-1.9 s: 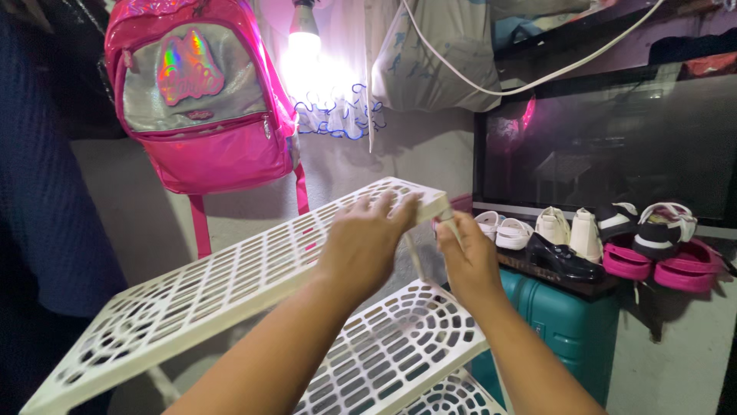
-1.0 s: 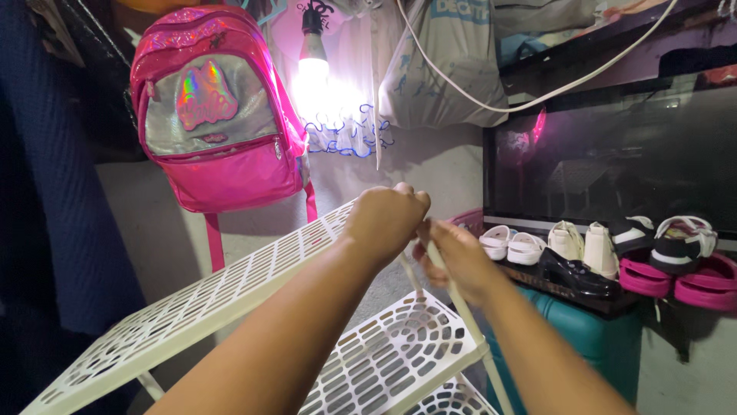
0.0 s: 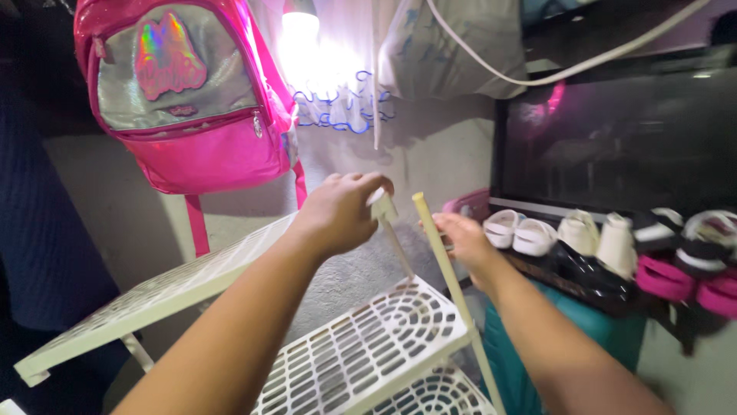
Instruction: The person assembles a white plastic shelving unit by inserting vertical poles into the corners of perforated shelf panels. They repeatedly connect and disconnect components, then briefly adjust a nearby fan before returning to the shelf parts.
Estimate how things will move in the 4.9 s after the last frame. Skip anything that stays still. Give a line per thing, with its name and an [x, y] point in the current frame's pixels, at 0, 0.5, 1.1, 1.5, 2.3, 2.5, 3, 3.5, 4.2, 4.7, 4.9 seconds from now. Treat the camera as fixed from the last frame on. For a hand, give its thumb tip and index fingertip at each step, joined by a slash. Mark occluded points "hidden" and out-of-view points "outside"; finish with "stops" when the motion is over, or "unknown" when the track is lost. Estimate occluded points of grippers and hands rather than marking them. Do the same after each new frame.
white perforated shelf panel: [213, 271] [270, 290] [263, 301] [263, 292] [318, 265] [332, 246] [325, 234] [335, 232] [338, 224] [333, 236] [324, 227]
white plastic pole: [397, 248] [421, 267] [408, 237] [403, 235] [454, 268] [444, 261] [454, 257] [451, 257] [454, 251] [446, 228] [451, 257]
left hand: [370, 218]/[388, 188] [412, 227]/[416, 220] [387, 207]/[373, 223] [391, 211]/[381, 221] [429, 241]/[406, 212] [407, 258]/[408, 232] [417, 200]/[419, 189] [391, 241]/[404, 225] [388, 216]/[401, 204] [376, 209]/[381, 191] [332, 187]/[321, 181]
right hand: [438, 219]/[423, 225] [387, 225]/[378, 214] [390, 211]/[385, 228] [389, 217]/[376, 228] [426, 227]/[411, 234] [428, 225]/[418, 236] [434, 232]/[430, 234] [434, 224]/[426, 243] [440, 215]/[431, 236] [430, 232]/[434, 228] [432, 247]/[420, 258]

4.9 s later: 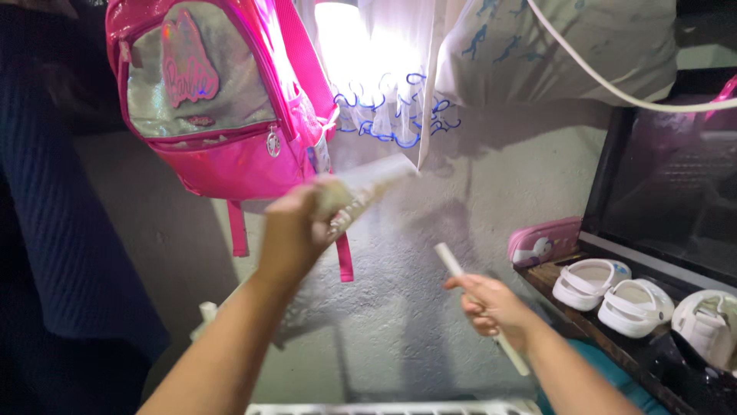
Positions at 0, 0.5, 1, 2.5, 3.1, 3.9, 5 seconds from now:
white perforated shelf panel: [317, 254] [375, 314] [380, 299] [396, 364] hidden hidden hidden
white plastic pole: [548, 396] [548, 396] [548, 396] [548, 396] [548, 396] [548, 396] outside
white plastic pole: [481, 309] [658, 317] [700, 412] [478, 358] [436, 373] hidden hidden
left hand: [333, 205]/[319, 197] [358, 255]/[347, 240] [282, 275]/[270, 268] [315, 346]/[304, 330] outside outside outside
right hand: [464, 283]/[448, 292] [648, 310]/[618, 286] outside/[657, 383] [474, 382]/[476, 370] [430, 389]/[435, 377] [429, 410]/[419, 374] outside

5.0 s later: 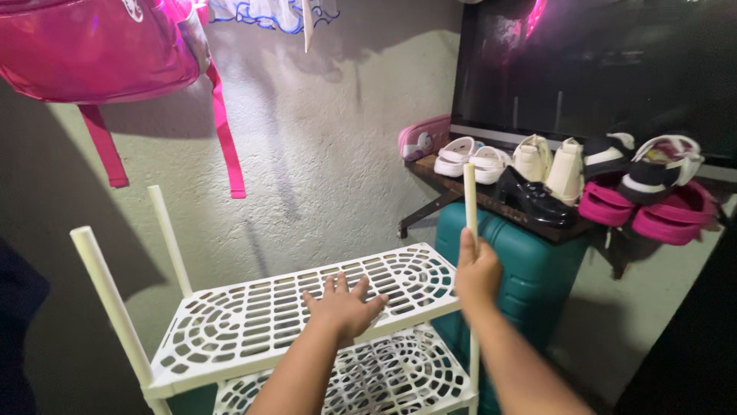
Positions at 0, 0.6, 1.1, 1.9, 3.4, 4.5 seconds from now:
white plastic pole: [472, 231] [463, 229] [406, 223] hidden hidden hidden
white plastic pole: [170, 242] [170, 242] [170, 242] [170, 242] [101, 261] [112, 261]
left hand: [384, 299]/[365, 277] [389, 294]/[368, 274] [368, 318]/[358, 296] [305, 324]/[323, 297] [240, 318]/[239, 311] [236, 307]/[232, 294]
right hand: [464, 230]/[463, 247] [464, 222]/[461, 235] [416, 232]/[411, 226] [344, 292]/[354, 290] [183, 266]/[187, 275] [187, 254]/[202, 271]

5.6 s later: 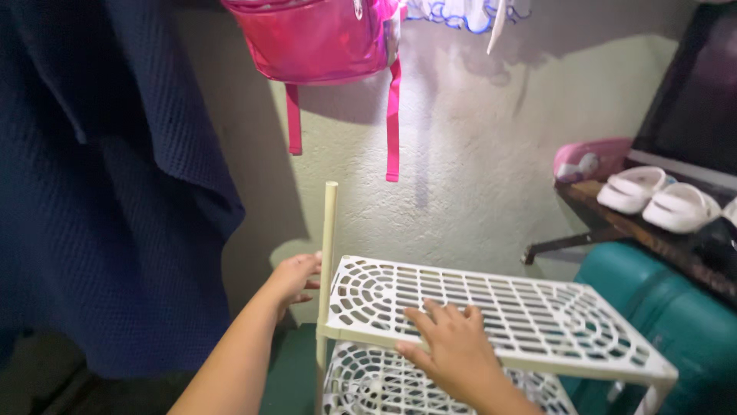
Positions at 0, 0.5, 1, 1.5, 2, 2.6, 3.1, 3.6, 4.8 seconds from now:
white plastic pole: [327, 254] [327, 254] [312, 260] [318, 258] [320, 243] [316, 230] [400, 387] [459, 357] hidden
left hand: [320, 256]/[324, 265] [318, 301]/[320, 293] [312, 295]/[316, 289] [347, 345]/[319, 296] [351, 329]/[328, 273] [347, 318]/[329, 278] [330, 317]/[324, 288] [333, 322]/[327, 295] outside/[327, 385]
right hand: [397, 344]/[405, 307] [389, 356]/[399, 316] [314, 282]/[314, 270] [342, 253]/[318, 277] [316, 256]/[319, 268] [331, 239]/[319, 256] [431, 394]/[427, 405] [455, 376]/[457, 352] [334, 376]/[336, 361]

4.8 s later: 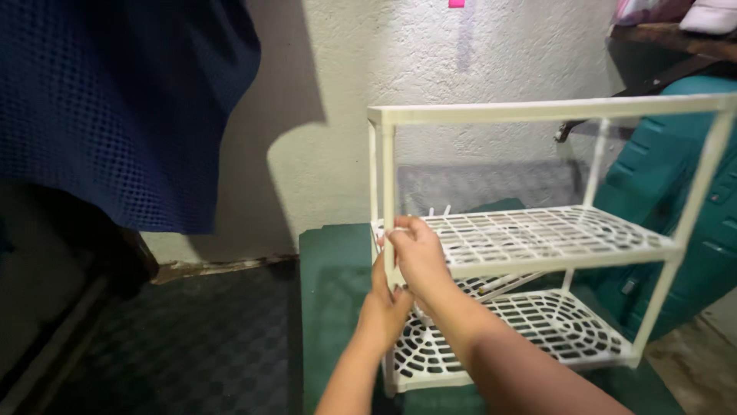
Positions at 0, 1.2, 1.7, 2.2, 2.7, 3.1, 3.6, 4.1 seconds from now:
white perforated shelf panel: [547, 111] [547, 111] [552, 143] [536, 142] [543, 133] [564, 157] [570, 171] [571, 181]
left hand: [410, 289]/[381, 247] [421, 212]/[413, 182] [423, 194]/[412, 186] [444, 202]/[429, 202] [432, 214]/[405, 205] [407, 219]/[423, 222] [414, 191]/[393, 168] [414, 182]/[399, 172]
right hand: [392, 230]/[388, 221] [452, 225]/[470, 205] [421, 185]/[386, 149] [413, 189]/[392, 163] [411, 171]/[383, 152] [445, 203]/[410, 171] [391, 175]/[398, 137] [405, 198]/[405, 179]

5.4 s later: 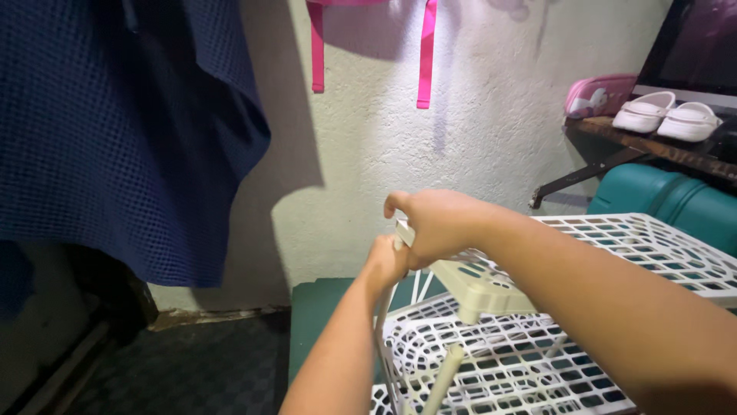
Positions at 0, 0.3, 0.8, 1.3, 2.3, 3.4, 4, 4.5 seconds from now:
white perforated shelf panel: [576, 259] [563, 224] [543, 224] [486, 194] [351, 180] [346, 170] [330, 173] [338, 178]
white plastic shelving rack: [507, 360] [527, 355] [533, 343] [486, 321] [467, 312] [432, 301] [424, 296] [420, 301]
left hand: [418, 250]/[413, 256] [411, 233]/[401, 217] [408, 241]/[401, 210] [341, 235]/[331, 193] [512, 135]/[574, 92] [417, 149]/[451, 83] [396, 187]/[420, 87] [417, 92]/[401, 103]
right hand: [413, 268]/[388, 211] [463, 195]/[449, 157] [667, 186]/[668, 172] [656, 249]/[645, 234] [566, 154]/[540, 184] [457, 132]/[441, 135] [436, 115]/[426, 130] [439, 120]/[420, 137]

